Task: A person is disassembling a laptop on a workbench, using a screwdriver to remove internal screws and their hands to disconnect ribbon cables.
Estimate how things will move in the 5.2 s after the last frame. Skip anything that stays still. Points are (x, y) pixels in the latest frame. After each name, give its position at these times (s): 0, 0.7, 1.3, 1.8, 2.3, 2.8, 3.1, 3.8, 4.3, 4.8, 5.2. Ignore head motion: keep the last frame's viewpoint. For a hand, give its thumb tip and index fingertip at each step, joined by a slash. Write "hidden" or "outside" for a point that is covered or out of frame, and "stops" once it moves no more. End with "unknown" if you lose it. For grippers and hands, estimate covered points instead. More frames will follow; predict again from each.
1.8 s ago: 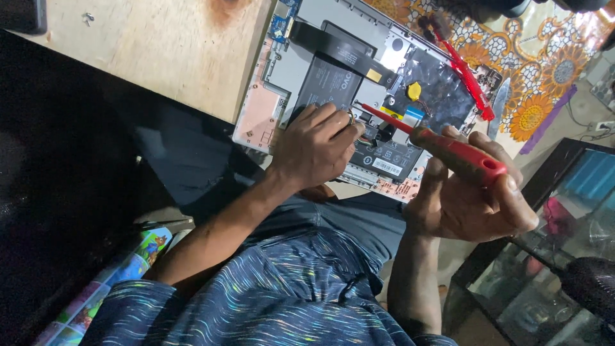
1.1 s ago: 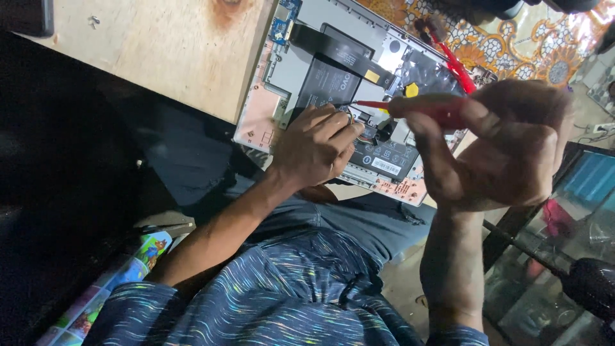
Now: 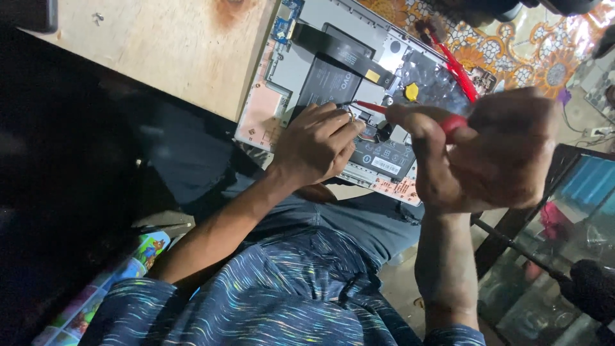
red screwdriver with olive grip: (406, 115) (406, 116) (410, 116) (392, 114) (391, 109) (438, 148) (451, 179) (447, 177) (441, 175) (437, 175) (426, 177)
left hand: (350, 139)/(360, 122) (352, 138)/(361, 122) (353, 139)/(361, 122) (344, 131)/(357, 111) (341, 123)/(353, 110) (351, 127)/(355, 118) (345, 122)/(350, 111) (348, 127)/(351, 114) (348, 124)/(350, 110) (347, 123)/(347, 108) (344, 119)/(344, 105)
right hand: (431, 117)/(469, 119) (436, 136)/(457, 129) (437, 125)/(454, 129) (417, 128)/(464, 121) (417, 120)/(510, 123) (454, 150)/(510, 194) (476, 201)/(527, 224) (469, 204)/(520, 227) (461, 199)/(512, 226) (454, 199)/(508, 228) (438, 204)/(495, 232)

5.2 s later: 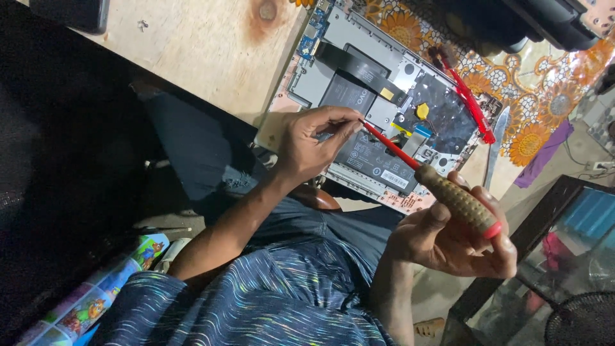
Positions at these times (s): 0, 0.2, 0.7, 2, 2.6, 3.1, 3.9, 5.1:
red screwdriver with olive grip: (435, 185) (428, 183) (423, 181) (431, 170) (497, 80) (480, 60) (462, 15) (462, 11)
right hand: (446, 210)/(500, 239) (437, 213)/(490, 242) (430, 212)/(484, 240) (441, 201)/(501, 228) (516, 94)/(578, 112) (491, 68)/(559, 79) outside outside

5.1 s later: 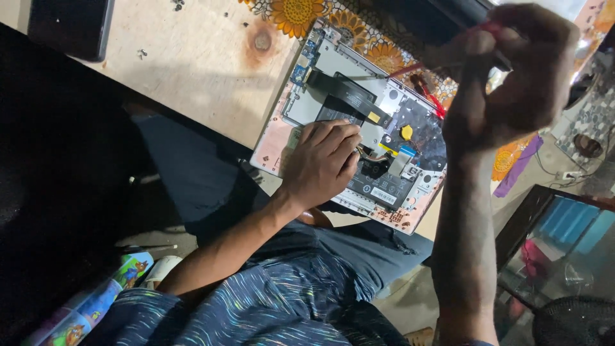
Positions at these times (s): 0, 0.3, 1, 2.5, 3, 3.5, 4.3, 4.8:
red screwdriver with olive grip: (442, 56) (444, 58) (444, 57) (439, 56) (443, 69) (447, 78) (454, 87) (457, 94)
left hand: (357, 154)/(360, 138) (356, 153)/(359, 140) (357, 153)/(360, 140) (357, 154)/(360, 140) (353, 156)/(357, 146) (194, 62)/(193, 45) (246, 22)/(248, 20) (293, 88)/(296, 88)
right hand: (489, 29)/(491, 43) (486, 33)/(499, 45) (490, 44)/(492, 54) (483, 42)/(481, 50) (468, 30)/(483, 59) (482, 57)/(499, 75) (479, 73)/(500, 89) (461, 94)/(503, 105)

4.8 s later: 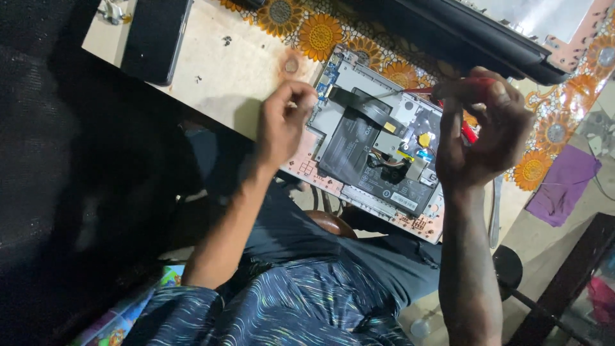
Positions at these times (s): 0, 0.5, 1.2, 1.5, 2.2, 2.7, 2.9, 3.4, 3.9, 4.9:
red screwdriver with olive grip: (450, 90) (455, 106) (399, 184) (397, 187) (390, 192) (385, 196) (382, 191) (380, 189) (391, 187) (388, 189)
left hand: (313, 99)/(316, 99) (326, 150)/(329, 146) (324, 146)/(327, 137) (324, 144)/(328, 137) (334, 144)/(333, 136) (329, 145)/(329, 132) (329, 146)/(329, 133) (330, 147)/(329, 133) (330, 139)/(330, 132) (330, 141)/(330, 134)
right hand: (456, 92)/(487, 94) (461, 122)/(495, 129) (412, 202)/(459, 223) (411, 208)/(456, 228) (388, 212)/(448, 223) (386, 227)/(421, 209) (381, 214)/(425, 231) (381, 214)/(421, 218) (391, 218)/(448, 229) (393, 217)/(443, 227)

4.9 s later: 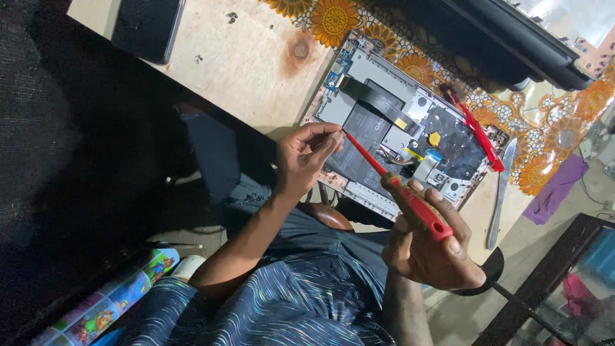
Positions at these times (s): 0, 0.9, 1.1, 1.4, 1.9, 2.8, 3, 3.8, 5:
red screwdriver with olive grip: (401, 191) (392, 192) (387, 193) (385, 192) (378, 185) (376, 182) (375, 171) (341, 149) (346, 152)
tiny dark screw: (342, 130) (326, 143) (321, 148) (319, 150) (317, 148) (317, 150) (315, 147) hidden hidden
left hand: (342, 136)/(342, 129) (334, 128)/(328, 120) (331, 141)/(324, 135) (330, 141)/(321, 139) (329, 143)/(321, 141) (326, 139)/(320, 138) (327, 137)/(320, 140) (332, 143)/(321, 140) (331, 142)/(321, 140)
right hand: (402, 220)/(457, 235) (400, 214)/(447, 230) (397, 213)/(440, 225) (393, 210)/(440, 214) (386, 204)/(429, 207) (381, 201)/(425, 198) (384, 187)/(429, 187) (365, 171)/(376, 157) (344, 157)/(384, 158)

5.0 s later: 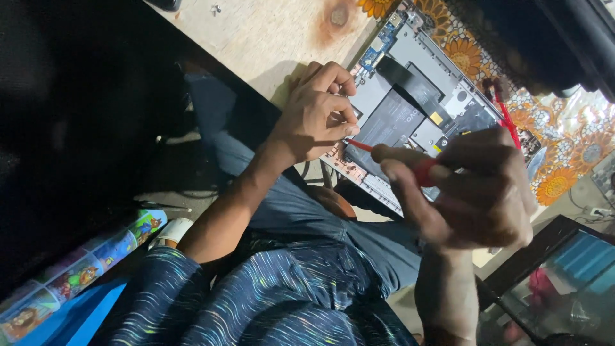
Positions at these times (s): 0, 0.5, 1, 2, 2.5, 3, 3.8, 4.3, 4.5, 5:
red screwdriver with olive grip: (395, 158) (373, 156) (378, 140) (379, 151) (370, 156) (379, 159) (379, 159) (370, 163) (368, 167) (373, 174)
right hand: (391, 163)/(440, 171) (386, 192)/(409, 188) (373, 142)/(398, 154) (378, 152)/(422, 162) (372, 183)/(403, 181) (406, 172)/(385, 160) (385, 179)/(407, 182) (370, 190)/(403, 192) (357, 186)/(400, 196) (371, 198)/(405, 210)

